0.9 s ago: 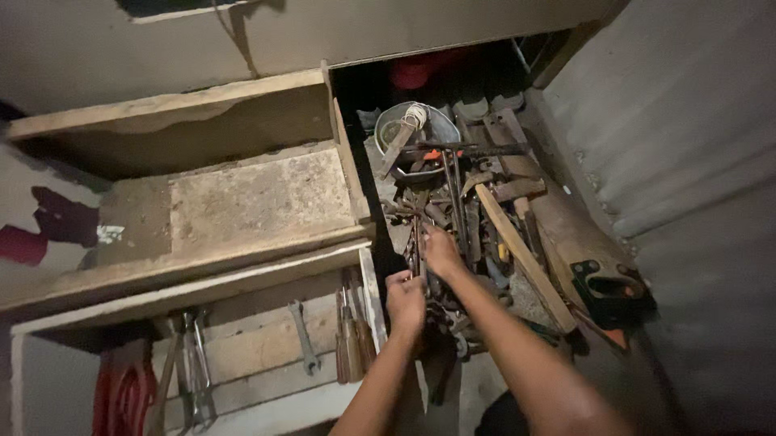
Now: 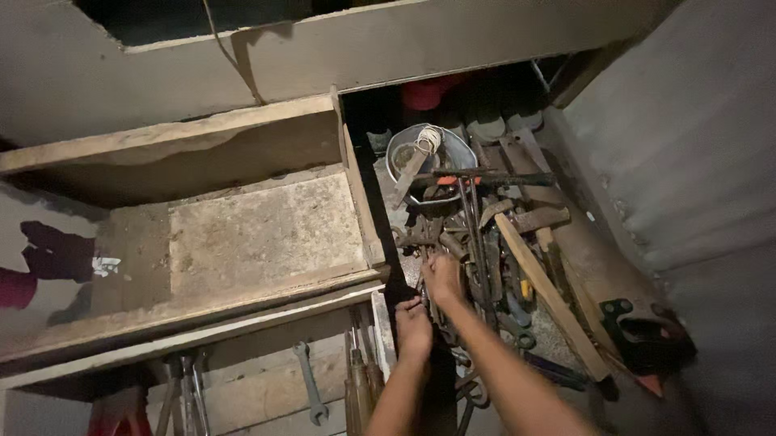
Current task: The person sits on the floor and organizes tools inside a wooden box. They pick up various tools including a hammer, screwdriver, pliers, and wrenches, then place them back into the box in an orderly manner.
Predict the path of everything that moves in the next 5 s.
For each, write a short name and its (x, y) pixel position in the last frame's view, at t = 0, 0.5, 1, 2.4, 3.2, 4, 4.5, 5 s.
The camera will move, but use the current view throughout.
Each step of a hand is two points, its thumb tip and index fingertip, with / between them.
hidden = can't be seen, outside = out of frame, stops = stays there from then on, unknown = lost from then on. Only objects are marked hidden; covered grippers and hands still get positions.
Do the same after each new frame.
L-shaped metal socket wrench: (424, 279) (444, 308) (386, 360) (198, 417) (224, 411) (209, 409) (198, 407) (198, 407)
left hand: (418, 307)/(417, 301) (443, 330)/(448, 339) (394, 417)/(399, 424) (180, 424)/(183, 407) (213, 401)/(210, 400) (204, 408)/(197, 388) (374, 403)/(365, 377) (429, 355)/(425, 341)
right hand: (425, 264)/(429, 267) (443, 286)/(432, 286) (378, 349)/(368, 320) (208, 389)/(215, 387) (211, 405)/(202, 424) (237, 389)/(244, 370) (435, 303)/(432, 298) (431, 282)/(434, 280)

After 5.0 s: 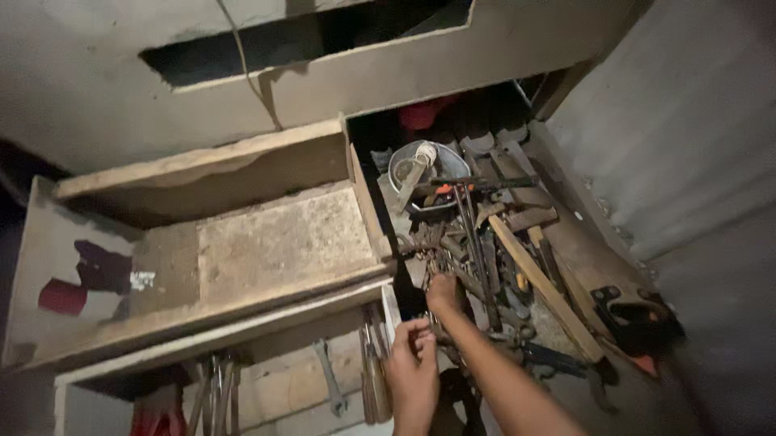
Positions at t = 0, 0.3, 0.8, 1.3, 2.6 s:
rusty pliers with orange-red handles: hidden (430, 269) (424, 280) (452, 281) outside
left hand: (432, 334)/(428, 324) (432, 333)/(423, 317) (429, 314)/(412, 302) (439, 301)/(430, 282) outside
right hand: (434, 285)/(436, 283) (421, 279)/(431, 280) (423, 276)/(423, 289) (488, 318)/(479, 328) outside

